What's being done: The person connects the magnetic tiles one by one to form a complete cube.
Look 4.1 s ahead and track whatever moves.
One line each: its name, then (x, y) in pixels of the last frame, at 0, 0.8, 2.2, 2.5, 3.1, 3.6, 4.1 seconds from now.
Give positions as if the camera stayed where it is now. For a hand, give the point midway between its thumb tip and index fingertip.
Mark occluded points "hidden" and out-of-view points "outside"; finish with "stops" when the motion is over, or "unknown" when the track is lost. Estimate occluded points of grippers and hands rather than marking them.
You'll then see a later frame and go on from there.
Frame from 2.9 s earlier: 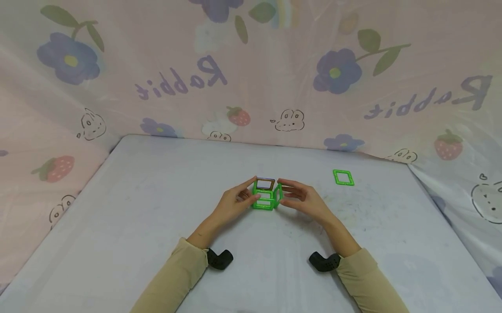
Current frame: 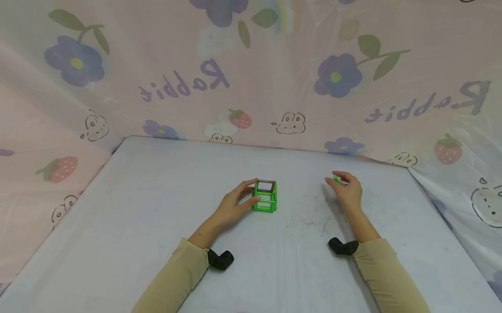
green square magnetic tile: (343, 180) (343, 180) (324, 183) (321, 181) (316, 177) (306, 175) (295, 177)
right hand: (334, 175) (346, 176) (330, 182) (325, 181) (319, 177) (310, 177) (300, 179)

